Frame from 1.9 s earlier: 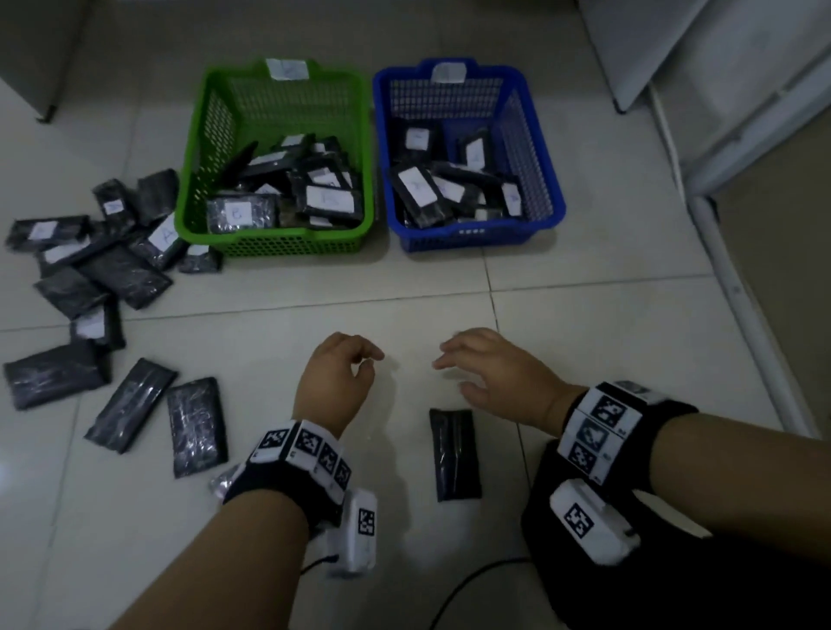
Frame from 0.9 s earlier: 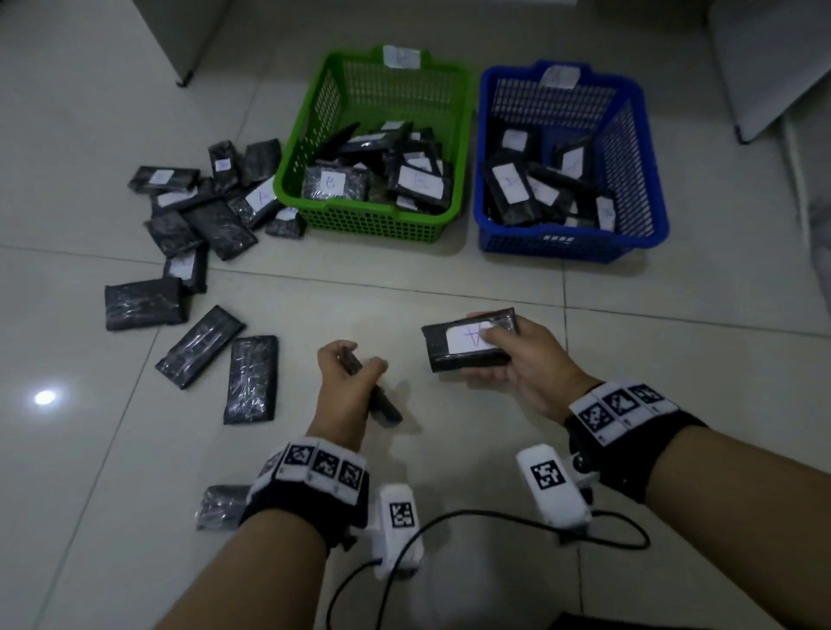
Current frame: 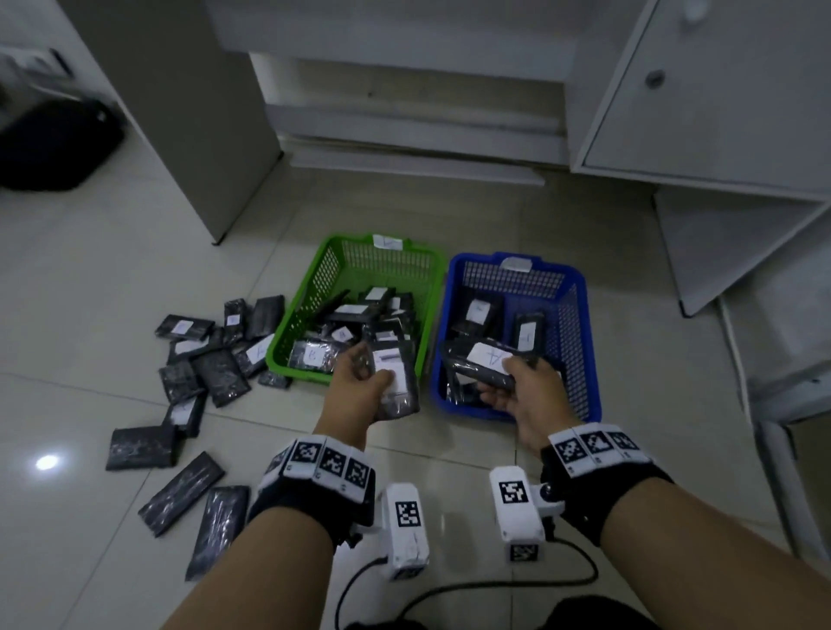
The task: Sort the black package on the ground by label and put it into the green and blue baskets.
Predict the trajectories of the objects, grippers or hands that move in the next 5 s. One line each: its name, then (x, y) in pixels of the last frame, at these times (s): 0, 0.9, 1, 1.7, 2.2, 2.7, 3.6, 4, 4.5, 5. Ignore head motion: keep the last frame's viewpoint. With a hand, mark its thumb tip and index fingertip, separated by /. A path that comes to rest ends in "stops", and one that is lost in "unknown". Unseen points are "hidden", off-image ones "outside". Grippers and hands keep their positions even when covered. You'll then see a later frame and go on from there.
black package labelled A: (486, 360) (489, 299) (488, 301) (459, 314) hidden hidden hidden hidden hidden hidden
black package labelled A: (391, 377) (465, 295) (464, 295) (434, 312) hidden hidden hidden hidden hidden hidden
black package labelled B: (218, 531) (218, 531) (218, 531) (216, 522) (214, 515) (150, 469) (284, 336) (305, 320) hidden hidden
black package labelled B: (180, 492) (180, 492) (180, 492) (180, 492) (180, 492) (217, 450) (344, 316) (354, 317) (362, 316) (362, 316)
left hand: (389, 373)/(374, 345) (455, 326)/(455, 311) (452, 328)/(454, 316) (245, 469)/(244, 449) (215, 543)/(200, 537) (177, 487)/(142, 485) (296, 358)/(267, 329) (292, 352)/(266, 321) (178, 431)/(171, 414) (141, 453)/(125, 438)
right hand: (505, 362)/(500, 355) (499, 331)/(499, 322) (497, 336)/(494, 324) (334, 436)/(319, 396) (213, 470)/(180, 459) (230, 451)/(214, 442) (344, 314)/(340, 304) (350, 328)/(338, 319) (245, 373)/(221, 366) (214, 411)/(207, 387)

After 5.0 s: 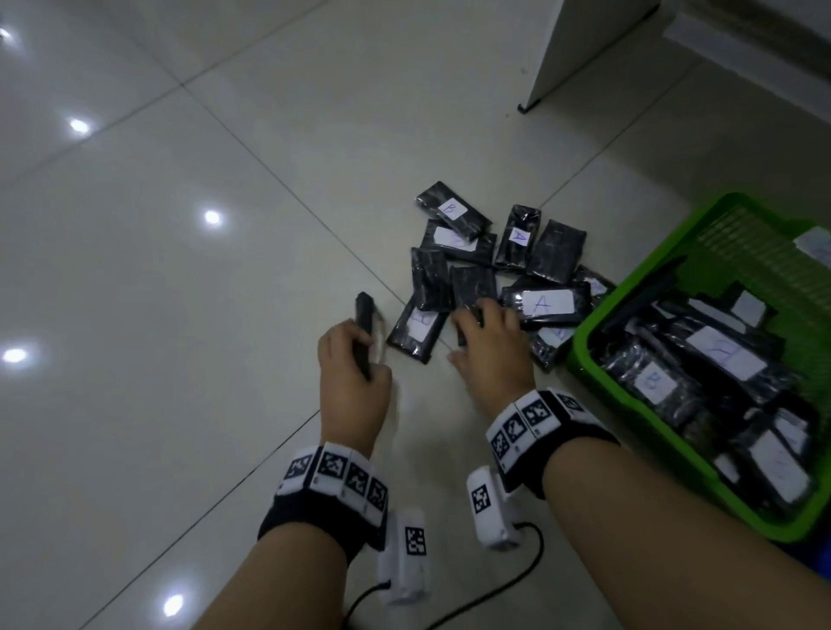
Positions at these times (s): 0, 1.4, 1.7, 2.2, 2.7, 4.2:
black package labelled B: (366, 331) outside (825, 454) (830, 445) hidden hidden
black package labelled A: (474, 296) outside outside outside stops
small black package: (311, 607) (311, 607) (311, 607) (311, 607) (311, 607) (377, 429)
left hand: (376, 367)/(373, 343) outside outside (790, 448)/(781, 418) (672, 427)/(646, 371) (379, 422)/(357, 407)
right hand: (455, 351)/(458, 314) outside outside outside (819, 443)/(809, 431) (437, 381)/(416, 347)

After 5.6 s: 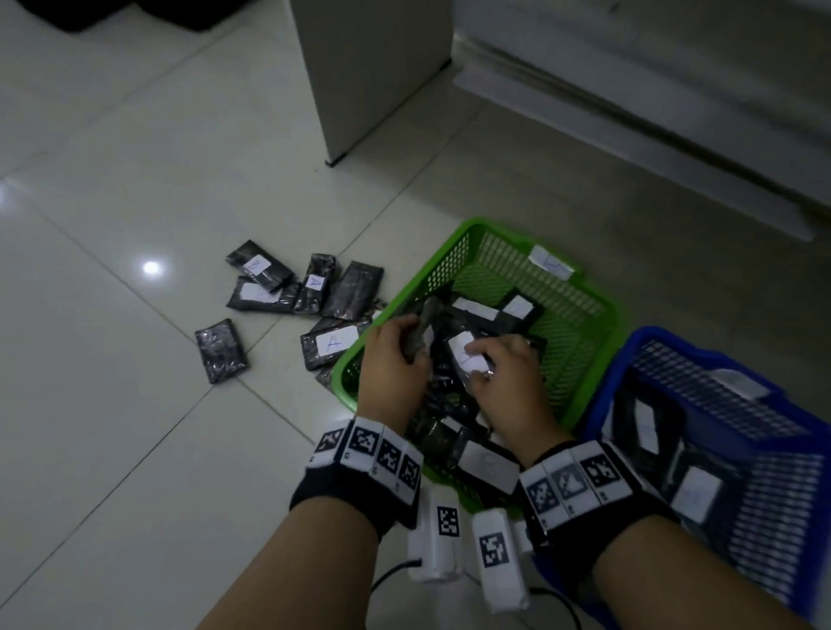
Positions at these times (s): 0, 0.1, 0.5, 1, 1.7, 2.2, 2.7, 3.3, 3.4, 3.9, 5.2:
black package labelled A: (335, 342) (335, 342) (335, 342) (330, 345) (311, 312) (421, 306) (507, 326) (658, 410) (655, 413) hidden hidden
black package labelled B: (353, 290) (353, 290) (353, 290) (358, 283) (371, 276) (496, 292) stops
black package labelled B: hidden hidden hidden hidden hidden (324, 337) (324, 337) (324, 337) (324, 337) (324, 337) (302, 330)
left hand: (424, 347)/(413, 316) (424, 351)/(411, 320) (323, 321)/(335, 310) (318, 365)/(309, 341) (287, 314)/(292, 307) (398, 298)/(383, 275) (479, 313)/(464, 290) (580, 452)/(603, 418) (579, 445)/(600, 420) (410, 375)/(430, 366) (294, 345)/(284, 345)
right hand: (476, 375)/(468, 353) (474, 374)/(466, 353) (416, 338)/(401, 331) (326, 319)/(344, 275) (377, 277)/(368, 263) (511, 296)/(527, 283) (565, 319)/(537, 320) (666, 424)/(670, 438) (667, 429)/(671, 448) (510, 398)/(510, 391) (364, 316)/(370, 299)

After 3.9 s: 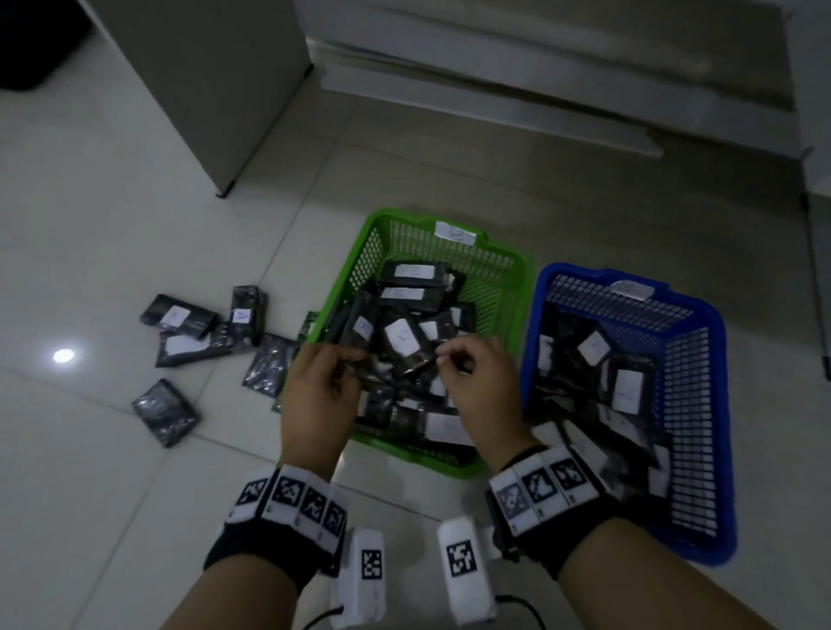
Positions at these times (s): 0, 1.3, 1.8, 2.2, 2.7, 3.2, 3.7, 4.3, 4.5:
black package labelled B: (269, 365) (246, 366) (237, 335) (300, 319) (351, 345) stops
small black package labelled B: (309, 326) hidden (285, 287) (373, 291) (419, 313) stops
small black package labelled A: (166, 412) (166, 412) (166, 412) (166, 412) (166, 412) (162, 406) (181, 407) (218, 353) (243, 338)
black package labelled B: (271, 389) (271, 389) (271, 389) hidden hidden hidden (289, 412) (294, 309) (325, 302)
left hand: (354, 373)/(369, 358) (238, 382)/(227, 385) (246, 360)/(213, 360) (308, 352)/(270, 325) (343, 370)/(331, 360) (180, 439)/(177, 419) (186, 434)/(169, 415) (183, 382)/(170, 367) (213, 367)/(196, 351)
right hand: (449, 363)/(447, 356) (300, 333)/(302, 315) (278, 306)/(287, 288) (365, 298)/(370, 274) (415, 324)/(428, 307) (256, 404)/(245, 392) (280, 402)/(269, 359) (296, 301)/(290, 289) (334, 295)/(328, 284)

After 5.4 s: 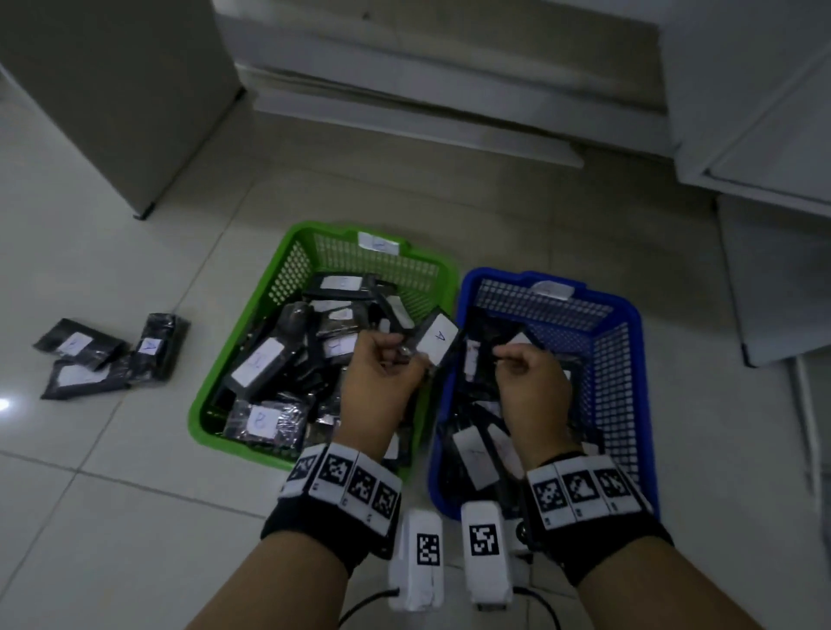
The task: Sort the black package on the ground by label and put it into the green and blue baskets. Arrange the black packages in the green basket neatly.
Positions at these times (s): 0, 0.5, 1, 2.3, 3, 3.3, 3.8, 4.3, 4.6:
small black package labelled A: (435, 340) (483, 348) stops
black package labelled B: (86, 377) (86, 377) (86, 377) (152, 366) (171, 328) (264, 312) (413, 332) (475, 366) (393, 317)
narrow black package labelled A: (154, 347) (154, 347) (154, 347) (216, 296) (266, 296) (362, 301) (503, 328) (556, 356) (509, 335)
left hand: (415, 353)/(395, 342) (454, 380)/(452, 374) (166, 394)/(166, 372) (121, 398)/(118, 391) (128, 336)/(110, 321) (232, 321)/(213, 294) (374, 321)/(364, 308) (454, 361)/(449, 329) (386, 331)/(358, 313)
right hand: (501, 359)/(490, 348) (523, 399)/(511, 378) (285, 369)/(280, 329) (197, 316)/(203, 282) (246, 319)/(253, 284) (351, 325)/(366, 291) (486, 350)/(508, 318) (542, 378)/(567, 348) (500, 353)/(523, 323)

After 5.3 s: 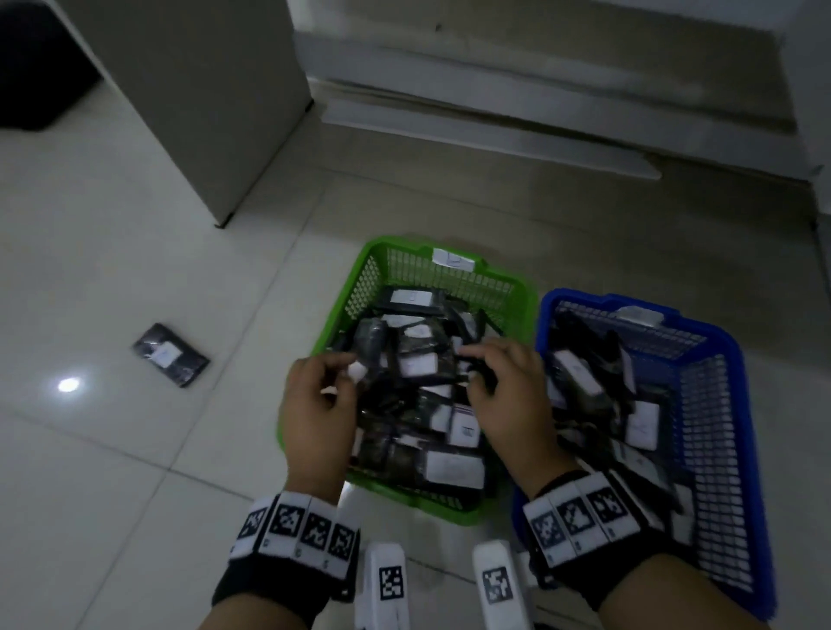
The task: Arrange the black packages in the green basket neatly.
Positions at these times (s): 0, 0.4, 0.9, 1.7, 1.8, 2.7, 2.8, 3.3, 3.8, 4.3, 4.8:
black package labelled B: (473, 338) (473, 338) (473, 338) (473, 338) (473, 338) (473, 338) (473, 338) (465, 335) (462, 339) (447, 294) (398, 317)
black package labelled B: (170, 353) (170, 353) (190, 361) (375, 339) (404, 343) (404, 356) (404, 356) (404, 356) (412, 345) (404, 345) (407, 372)
left hand: (341, 377)/(350, 362) (152, 402)/(143, 375) (156, 364)/(173, 330) (370, 370)/(346, 330) (401, 375)/(376, 328) (339, 388)/(318, 379) (346, 375)/(321, 360) (361, 343)/(327, 317) (384, 351)/(380, 335) (390, 362)/(382, 339) (394, 384)/(393, 360)
right hand: (475, 377)/(461, 354) (233, 392)/(223, 353) (247, 444)/(231, 374) (413, 369)/(405, 356) (461, 384)/(454, 368) (474, 427)/(465, 411) (469, 398)/(462, 383) (480, 367)/(477, 319) (456, 353)/(464, 330) (459, 307)/(456, 277) (399, 330)/(405, 297)

